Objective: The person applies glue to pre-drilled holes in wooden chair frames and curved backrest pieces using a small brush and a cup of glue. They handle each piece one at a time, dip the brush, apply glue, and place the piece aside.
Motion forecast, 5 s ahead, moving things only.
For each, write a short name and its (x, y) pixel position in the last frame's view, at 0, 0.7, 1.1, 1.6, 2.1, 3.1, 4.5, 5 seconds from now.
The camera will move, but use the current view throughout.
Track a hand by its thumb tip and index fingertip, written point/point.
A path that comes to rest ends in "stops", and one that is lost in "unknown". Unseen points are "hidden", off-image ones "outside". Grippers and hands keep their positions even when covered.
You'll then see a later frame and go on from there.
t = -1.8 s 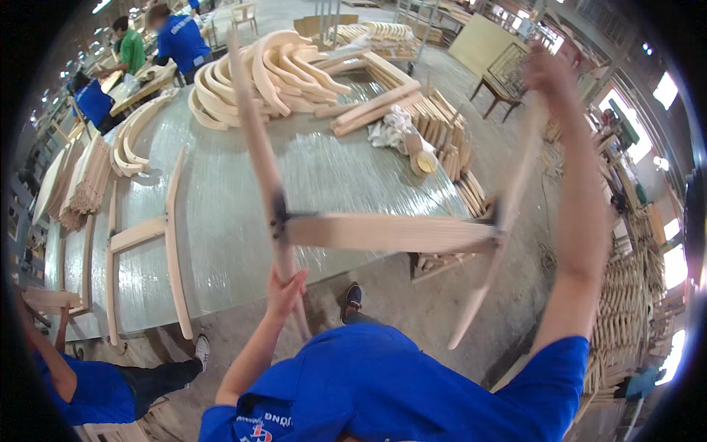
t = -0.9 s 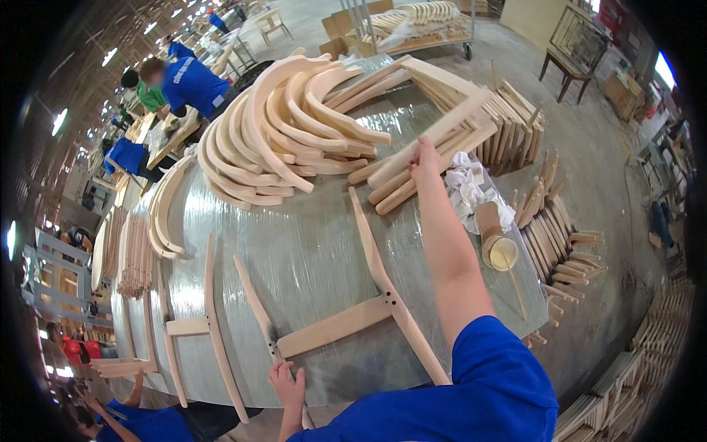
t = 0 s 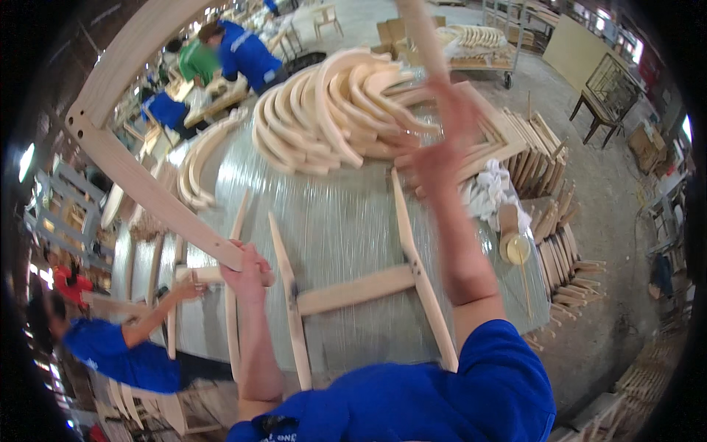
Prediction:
U-shaped wooden chair frame: (138, 46) (320, 255) stops
glue cup with cardboard flap: (516, 250) (516, 250) (516, 250) (513, 249) (490, 278) (257, 344) (256, 335) (256, 336)
thin wooden glue brush: (526, 287) (526, 287) (526, 287) (551, 257) (528, 259) (301, 309) (253, 251) (248, 249)
left hand: (250, 245)/(238, 242) (284, 372)/(276, 366) (378, 304)/(378, 296) (495, 229)/(492, 234) (459, 262)/(460, 260) (260, 330)/(265, 327) (258, 338)/(263, 336) (258, 339)/(262, 338)
right hand: (371, 136)/(395, 103) (420, 338)/(428, 325) (509, 296)/(496, 293) (553, 256)/(550, 255) (521, 259)/(520, 261) (310, 300)/(310, 299) (251, 255)/(256, 252) (248, 254)/(254, 249)

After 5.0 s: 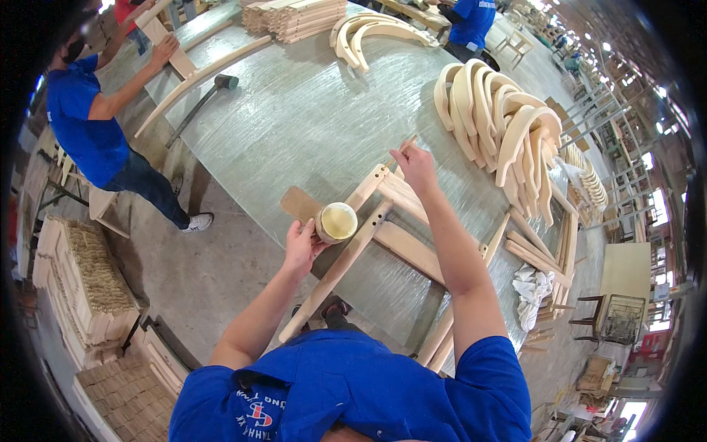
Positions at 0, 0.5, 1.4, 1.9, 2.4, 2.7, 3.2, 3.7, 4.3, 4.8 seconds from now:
glue cup with cardboard flap: (337, 222) (342, 219) (347, 218) (325, 224) (327, 227) (329, 229) (352, 237) (431, 269) (461, 276) (449, 280)
thin wooden glue brush: (403, 149) (396, 208) (427, 219) (407, 216) (402, 209) (401, 204) (418, 233) (472, 288) (519, 267) (513, 255)
left hand: (311, 220)/(315, 222) (315, 208)/(321, 204) (322, 212)/(323, 213) (300, 220)/(304, 224) (301, 223)/(304, 225) (302, 225)/(304, 226) (324, 224)/(328, 221) (399, 248)/(402, 247) (432, 259)/(432, 259) (419, 265)/(420, 264)
right hand: (396, 151)/(403, 153) (394, 203)/(395, 205) (426, 213)/(425, 218) (402, 213)/(407, 217) (395, 209)/(401, 211) (394, 204)/(398, 206) (414, 225)/(416, 232) (481, 287)/(481, 287) (521, 259)/(520, 263) (506, 250)/(510, 253)

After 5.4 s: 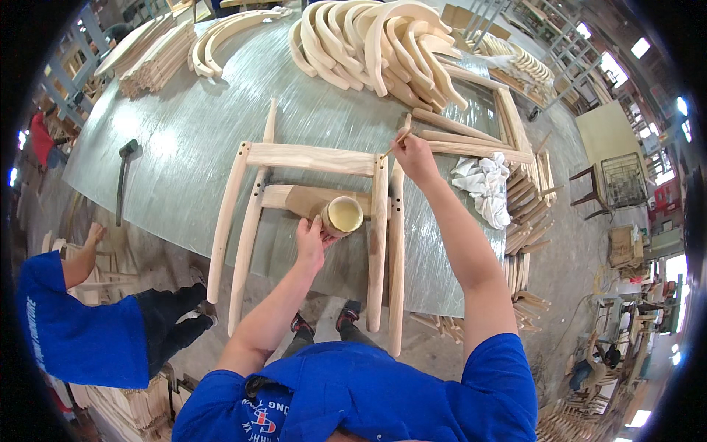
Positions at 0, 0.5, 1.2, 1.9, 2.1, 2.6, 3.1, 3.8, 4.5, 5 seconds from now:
glue cup with cardboard flap: (344, 215) (342, 207) (369, 190) (353, 212) (345, 218) (338, 222) (336, 227) (337, 232) (332, 236) (340, 236)
thin wooden glue brush: (398, 141) (407, 141) (430, 193) (437, 192) (425, 193) (423, 185) (413, 183) (413, 190) (438, 214) (436, 217)
left hand: (318, 215)/(322, 215) (316, 206)/(318, 206) (342, 190)/(345, 189) (329, 212)/(332, 209) (319, 219)/(323, 217) (313, 224)/(315, 220) (311, 226)/(314, 223) (312, 231)/(314, 226) (308, 235)/(311, 230) (315, 233)/(319, 229)
right hand: (392, 142)/(399, 141) (402, 137)/(412, 142) (444, 187)/(442, 189) (434, 189)/(439, 192) (421, 192)/(428, 193) (419, 186)/(425, 187) (409, 181)/(415, 182) (406, 192)/(412, 190) (446, 210)/(445, 212) (444, 212)/(443, 215)

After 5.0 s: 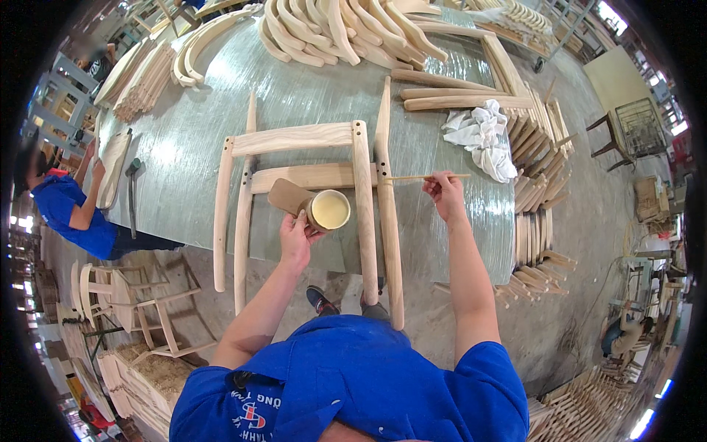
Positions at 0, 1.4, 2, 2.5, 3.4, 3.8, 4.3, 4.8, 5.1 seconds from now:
glue cup with cardboard flap: (328, 210) (309, 219) (310, 225) (289, 217) (236, 213) (243, 191) (223, 217) (218, 241) (219, 241)
thin wooden glue brush: (428, 177) (382, 114) (394, 141) (343, 159) (260, 194) (278, 188) (259, 145) (239, 162) (241, 158)
left hand: (303, 211)/(308, 207) (284, 223)/(288, 218) (285, 227)/(289, 221) (265, 224)/(269, 221) (217, 221)/(222, 224) (224, 201)/(228, 201) (207, 230)/(212, 228) (203, 253)/(208, 249) (203, 252)/(208, 250)
right hand: (436, 170)/(435, 174) (390, 100)/(392, 107) (401, 136)/(403, 137) (346, 149)/(350, 153) (262, 189)/(267, 188) (288, 169)/(288, 173) (254, 142)/(262, 146) (234, 168)/(241, 166) (234, 168)/(241, 164)

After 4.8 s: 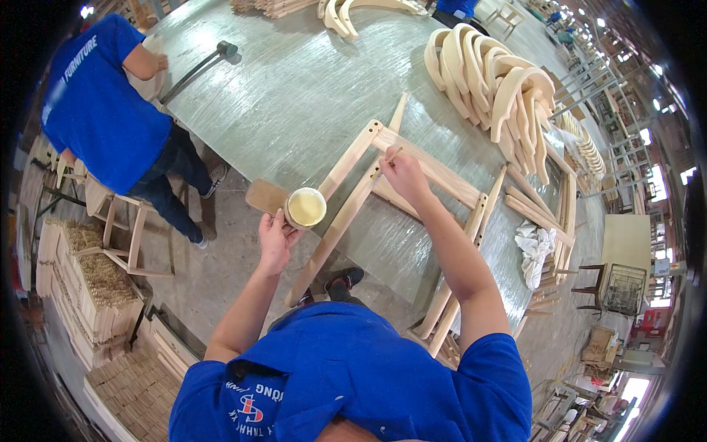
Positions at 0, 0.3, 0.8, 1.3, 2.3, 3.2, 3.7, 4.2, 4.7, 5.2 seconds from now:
glue cup with cardboard flap: (305, 208) (308, 209) (311, 212) (314, 215) (299, 209) (296, 211) (297, 211) (345, 227) (512, 297) (526, 293)
thin wooden glue brush: (391, 158) (397, 157) (416, 187) (412, 197) (396, 107) (403, 119) (406, 156) (441, 202) (521, 339) (510, 319)
left hand: (280, 210)/(286, 208) (282, 209)/(287, 209) (285, 210)/(289, 211) (287, 210)/(290, 209) (273, 212)/(278, 211) (270, 213)/(273, 212) (270, 212)/(273, 215) (314, 211)/(320, 211) (511, 276)/(507, 280) (516, 264)/(516, 258)
right hand: (384, 160)/(389, 162) (386, 160)/(391, 161) (424, 184)/(421, 186) (415, 194)/(416, 194) (387, 110)/(392, 109) (411, 109)/(410, 115) (411, 153)/(411, 153) (455, 212)/(453, 212) (508, 345)/(515, 340) (500, 329)/(507, 318)

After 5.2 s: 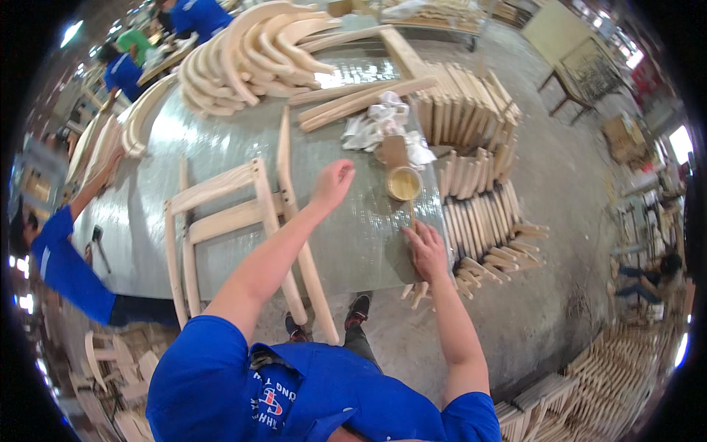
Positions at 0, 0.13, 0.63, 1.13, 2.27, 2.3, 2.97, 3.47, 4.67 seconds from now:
H-shaped wooden chair frame: (232, 219) (232, 219) (232, 223) (145, 228) (134, 228) stops
U-shaped wooden chair frame: (212, 189) (212, 189) (210, 192) (128, 208) (115, 211) stops
H-shaped wooden chair frame: hidden hidden hidden hidden (482, 285) (483, 284) (513, 381) (375, 416) (244, 243)
U-shaped wooden chair frame: (407, 55) (407, 55) (407, 55) (407, 55) (407, 55) (407, 55) (407, 55) (407, 55) (403, 28)
left hand: (353, 171)/(351, 164) (261, 211)/(257, 205) (199, 316)/(189, 309) (130, 300)/(125, 298) (328, 321)/(332, 314) (330, 321)/(334, 315) (321, 335)/(325, 330) (274, 346)/(261, 309) (199, 293)/(192, 285)
right hand: (416, 243)/(408, 227) (417, 245)/(407, 228) (288, 292)/(298, 280) (171, 276)/(178, 267) (434, 300)/(443, 293) (432, 300)/(440, 292) (567, 348)/(558, 357) unknown

